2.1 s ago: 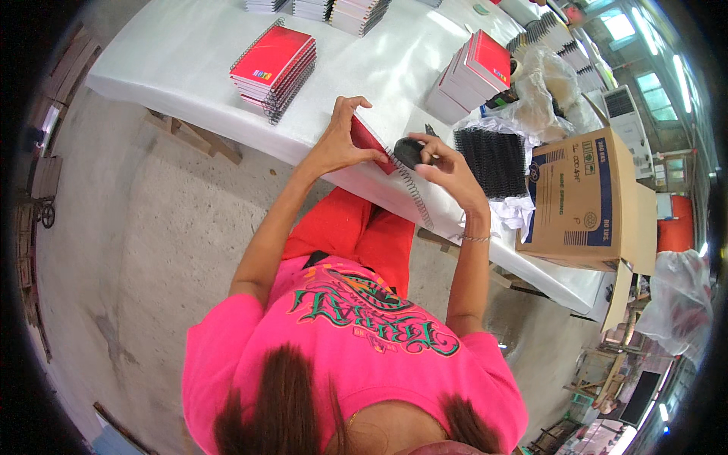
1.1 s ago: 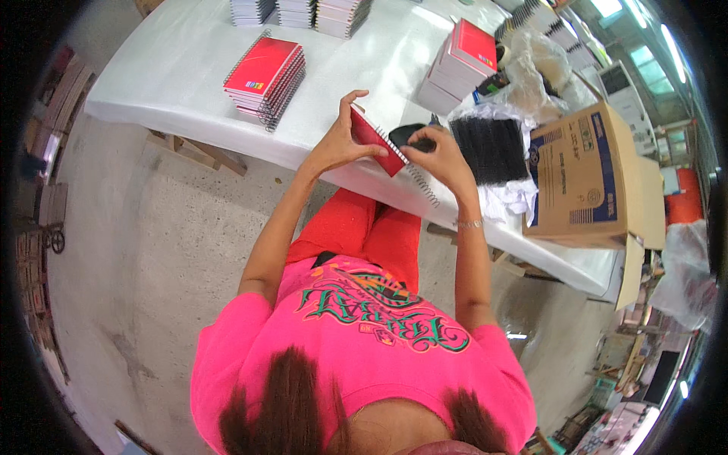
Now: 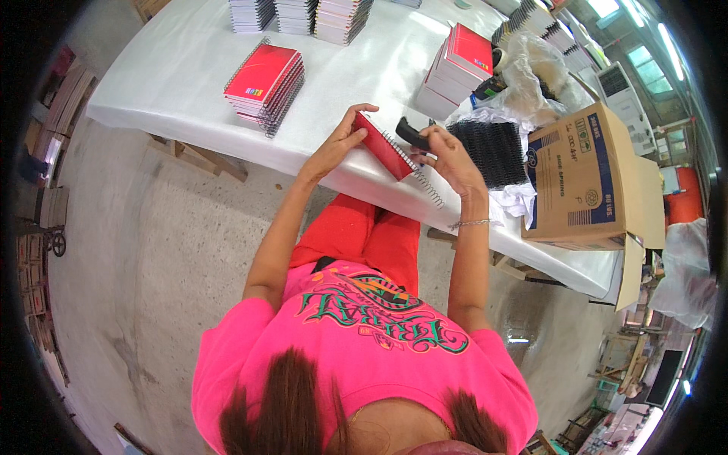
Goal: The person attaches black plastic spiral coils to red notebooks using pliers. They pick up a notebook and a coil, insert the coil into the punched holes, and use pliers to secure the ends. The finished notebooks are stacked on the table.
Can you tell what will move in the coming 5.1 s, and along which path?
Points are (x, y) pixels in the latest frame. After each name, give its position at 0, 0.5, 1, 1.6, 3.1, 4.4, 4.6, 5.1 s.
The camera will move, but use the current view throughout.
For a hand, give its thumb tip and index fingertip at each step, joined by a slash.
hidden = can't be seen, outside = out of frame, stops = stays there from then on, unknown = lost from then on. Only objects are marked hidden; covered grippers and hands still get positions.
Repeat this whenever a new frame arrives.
black spiral coil: (404, 157) (400, 160) (395, 161) (387, 130) stops
black rounded pad tool: (413, 135) (405, 134) (389, 131) (409, 119) stops
blue-handled pliers: (432, 123) (432, 123) (432, 123) (432, 123) (464, 161) (379, 166) (369, 167) (367, 169)
left hand: (368, 134)/(375, 109) (369, 137)/(378, 113) (369, 136)/(380, 111) (360, 131)/(362, 116) (362, 142)/(362, 131) (355, 141)/(358, 130) stops
right hand: (421, 139)/(415, 139) (413, 144)/(407, 143) (398, 149)/(400, 144) (418, 125)/(438, 111) (473, 157)/(452, 138) (366, 178)/(377, 146) (360, 178)/(367, 148) (356, 180)/(363, 150)

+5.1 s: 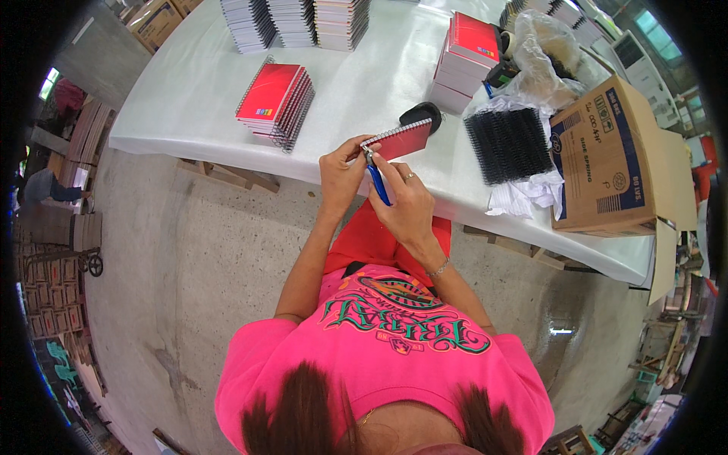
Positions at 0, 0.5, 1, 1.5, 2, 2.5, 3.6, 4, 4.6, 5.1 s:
red notebook: (398, 142) (408, 147) (275, 49) (259, 88) (279, 88) (279, 87) (270, 89) stops
black spiral coil: (399, 130) (409, 132) (259, 31) (274, 80) (294, 90) (292, 88) stops
blue-handled pliers: (377, 177) (403, 178) (449, 148) (449, 148) (449, 149) hidden (454, 156) stops
red notebook: (475, 36) (475, 36) (475, 36) (475, 36) (475, 36) (475, 36) (466, 35) (483, 30) (397, 144) (392, 152)
left hand: (367, 148)/(371, 135) (376, 148)/(377, 136) (234, 65)/(230, 51) (278, 42)/(296, 45) (293, 59)/(293, 50) (294, 77)/(293, 58) (389, 153)/(401, 128) (397, 128)/(396, 98) (367, 143)/(378, 132) (414, 166)/(390, 144)
right hand: (376, 186)/(378, 155) (395, 183)/(398, 164) (443, 150)/(453, 136) stops

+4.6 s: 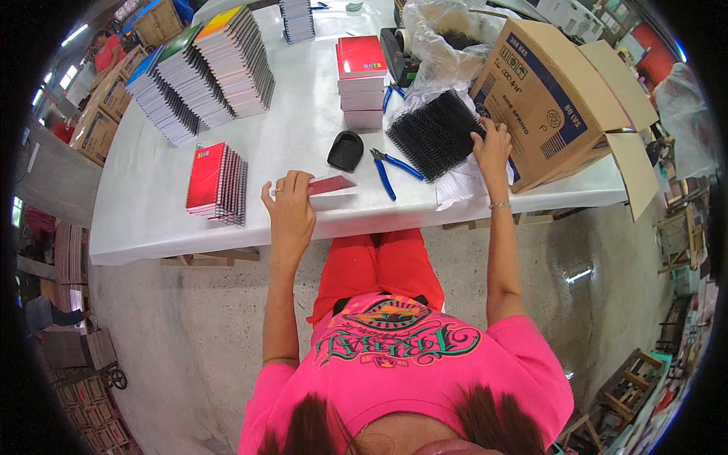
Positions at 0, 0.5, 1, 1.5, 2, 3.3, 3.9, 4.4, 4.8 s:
red notebook: (325, 185) (324, 194) (320, 191) (318, 188) (317, 188) (317, 189) (317, 186) (310, 194) (305, 200)
black spiral coil: hidden (474, 120) (393, 165) (372, 174) (369, 170) (368, 170) (366, 168) (372, 180) (369, 198)
left hand: (303, 194)/(308, 180) (353, 196)/(324, 186) (355, 183)/(325, 178) (354, 183)/(333, 173) (355, 182)/(343, 177) (347, 177)/(340, 167) (332, 180)/(314, 171) (326, 192)/(297, 178) (321, 199)/(294, 182)
right hand: (471, 133)/(479, 124) (478, 127)/(481, 121) (383, 172)/(383, 163) (363, 179)/(361, 171) (368, 173)/(365, 168) (359, 170)/(362, 167) (352, 167)/(355, 162) (355, 166)/(354, 156) (357, 176)/(353, 153)

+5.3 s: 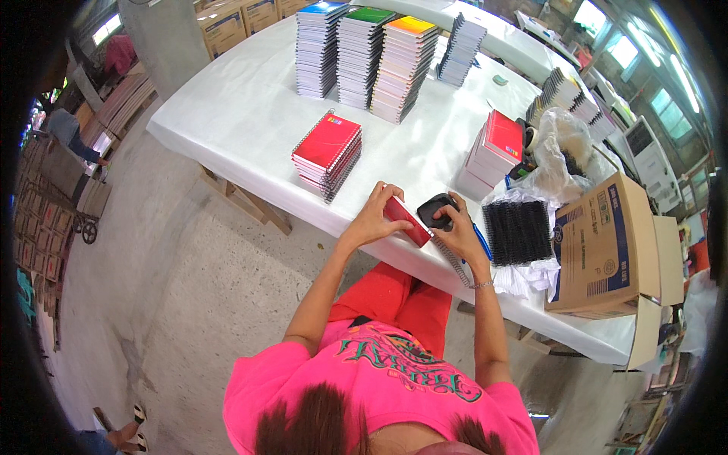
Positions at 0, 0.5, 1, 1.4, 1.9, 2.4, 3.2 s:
black rounded pad tool: (437, 210) (444, 228) (447, 222) (441, 223) (431, 229) (426, 230) (424, 207)
black spiral coil: (449, 256) (447, 264) (439, 254) (440, 251) (433, 250) (430, 252) (421, 231)
left hand: (410, 227)/(399, 198) (411, 230)/(403, 201) (412, 233)/(404, 193) (413, 234)/(403, 181) (411, 237)/(407, 189) (413, 242)/(411, 195) (416, 238)/(412, 193)
right hand: (430, 231)/(439, 215) (453, 240)/(448, 231) (449, 237)/(447, 234) (445, 236)/(441, 230) (438, 242)/(436, 231) (434, 253)/(426, 235) (422, 221)/(424, 207)

